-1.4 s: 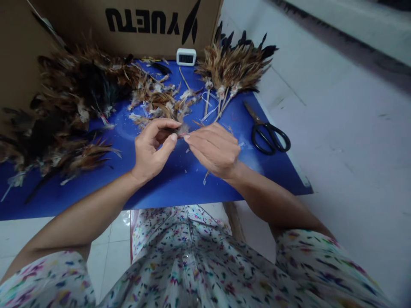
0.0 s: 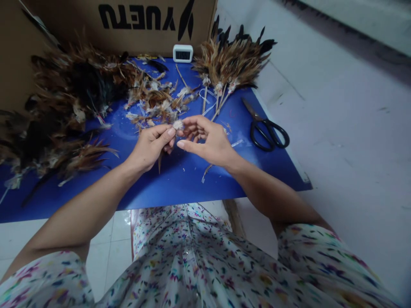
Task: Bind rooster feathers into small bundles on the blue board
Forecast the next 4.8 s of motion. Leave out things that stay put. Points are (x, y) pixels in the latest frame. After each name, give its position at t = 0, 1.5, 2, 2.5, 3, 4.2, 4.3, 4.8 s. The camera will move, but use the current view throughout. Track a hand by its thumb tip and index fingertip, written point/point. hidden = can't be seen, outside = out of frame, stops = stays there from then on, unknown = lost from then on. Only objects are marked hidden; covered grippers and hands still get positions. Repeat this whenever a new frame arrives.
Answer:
small brown feather bundle: (173, 134) (172, 138) (174, 139) (173, 140) (173, 142) (172, 157) stops
left hand: (181, 130)/(173, 145) (180, 129)/(174, 146) (180, 133)/(176, 149) (183, 138)/(183, 139) (181, 134)/(179, 138) (186, 139)/(178, 141) stops
right hand: (175, 146)/(179, 126) (181, 142)/(180, 147) (178, 134)/(181, 126) (179, 131)/(182, 134) (178, 131)/(183, 134) (177, 143)/(186, 145) (177, 143)/(186, 146) (181, 134)/(186, 134)

